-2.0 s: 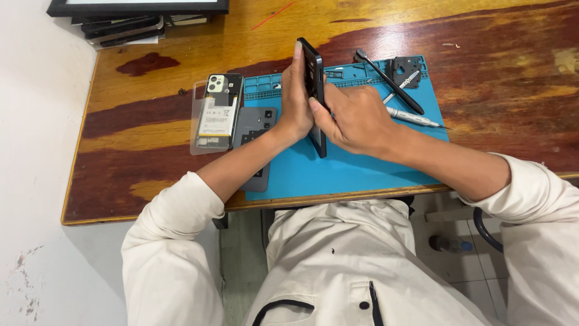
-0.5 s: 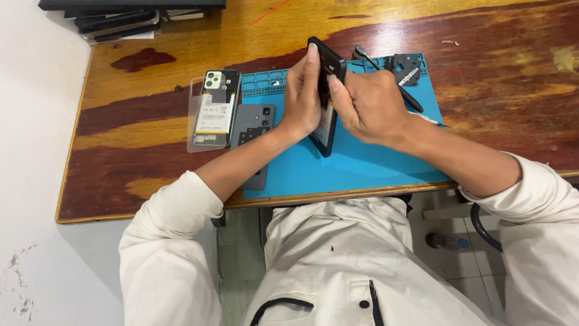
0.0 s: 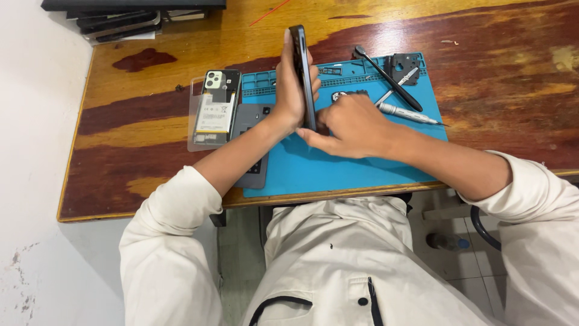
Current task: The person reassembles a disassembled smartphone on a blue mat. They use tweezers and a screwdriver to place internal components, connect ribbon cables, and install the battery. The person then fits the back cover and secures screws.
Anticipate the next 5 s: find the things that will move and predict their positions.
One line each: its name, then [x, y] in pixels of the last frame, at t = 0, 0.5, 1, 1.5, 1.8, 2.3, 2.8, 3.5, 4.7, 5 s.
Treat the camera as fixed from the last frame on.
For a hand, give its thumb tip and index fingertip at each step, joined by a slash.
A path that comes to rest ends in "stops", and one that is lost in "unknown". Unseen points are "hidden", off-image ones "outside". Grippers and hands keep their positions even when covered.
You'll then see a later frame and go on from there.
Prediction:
black opened smartphone with exposed battery: [304, 80] [305, 75] [311, 86] [312, 75] [316, 56] [320, 62] [327, 145] stops
small black and silver speaker module: [349, 95] [349, 95] [349, 95] [349, 95] [349, 95] [349, 95] [349, 95] [349, 95] [334, 89] [334, 95]
left hand: [285, 28]/[302, 67] [284, 28]/[304, 70] [295, 30]/[312, 68] [286, 30]/[318, 50] [300, 38]/[304, 32] [312, 48]/[310, 38] [299, 167]/[300, 126] [319, 172]/[324, 123] [337, 108]/[325, 84] [334, 106]/[323, 92]
right hand: [305, 135]/[336, 136] [307, 128]/[342, 139] [307, 120]/[329, 130] [321, 81]/[341, 104] [337, 44]/[336, 66] [338, 50]/[331, 69] [343, 175]/[335, 131] [401, 61]/[408, 50] [347, 83]/[356, 82] [345, 87]/[353, 90]

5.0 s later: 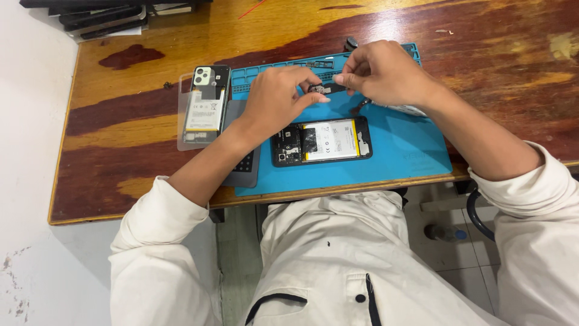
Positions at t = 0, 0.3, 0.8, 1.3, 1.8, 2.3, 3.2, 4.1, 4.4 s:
small black and silver speaker module: [327, 89] [331, 91] [333, 88] [335, 75] [337, 79] stops
silver precision screwdriver: [404, 109] [404, 109] [404, 109] [404, 109] [404, 109] [404, 109] [378, 73] [372, 23] [349, 52]
left hand: [327, 100]/[316, 86] [326, 98]/[317, 95] [324, 76]/[321, 83] [326, 101]/[322, 94] [321, 103]/[318, 96] [314, 84]/[313, 80] [332, 98]/[325, 96] [305, 52]/[308, 75] [302, 49]/[305, 73]
right hand: [338, 81]/[347, 83] [337, 86]/[346, 87] [345, 79]/[352, 77] [348, 68]/[355, 63] [351, 78]/[356, 69] [367, 78]/[376, 68] [383, 85]/[377, 68] [373, 29]/[408, 1] [349, 63]/[378, 38]

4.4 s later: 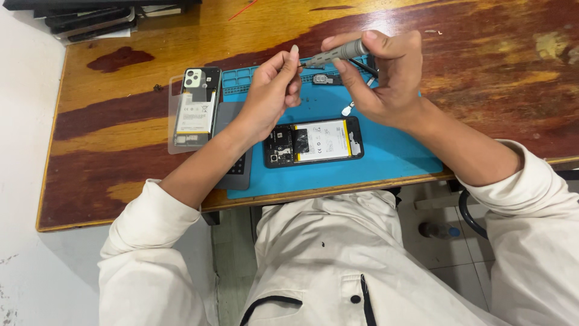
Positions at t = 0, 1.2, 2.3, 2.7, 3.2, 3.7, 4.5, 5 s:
silver precision screwdriver: [337, 53] [331, 55] [350, 73] [351, 84] [360, 86] [353, 86] stops
left hand: [293, 50]/[297, 75] [292, 52]/[298, 76] [333, 126]/[343, 112] [342, 141]/[352, 118] [303, 87]/[306, 79] [315, 102]/[317, 95] [314, 78]/[306, 77] [319, 77]/[309, 87]
right hand: [340, 64]/[367, 39] [333, 64]/[357, 41] [355, 75]/[354, 47] [355, 88]/[349, 61] [366, 82]/[371, 62] [358, 90]/[367, 67] [355, 96]/[357, 72] [354, 96]/[363, 71]

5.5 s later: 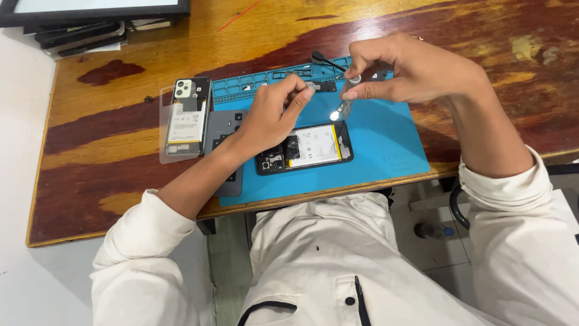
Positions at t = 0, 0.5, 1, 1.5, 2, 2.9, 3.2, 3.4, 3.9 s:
silver precision screwdriver: [349, 96] [348, 97] [358, 94] [342, 92] [348, 97] [350, 104] [348, 105] [355, 99] [360, 102]
left hand: [311, 93]/[304, 100] [315, 95]/[307, 103] [315, 97]/[305, 107] [319, 102]/[312, 107] [333, 137]/[338, 129] [336, 138]/[345, 125] [336, 137]/[343, 125] [337, 137]/[343, 126] [336, 138]/[341, 130]
right hand: [350, 101]/[365, 83] [349, 103]/[356, 84] [346, 92]/[363, 77] [324, 83]/[333, 90] [326, 77]/[338, 81] [327, 99]/[337, 92] [326, 107]/[333, 100] [335, 110]/[344, 91] [351, 120]/[364, 95]

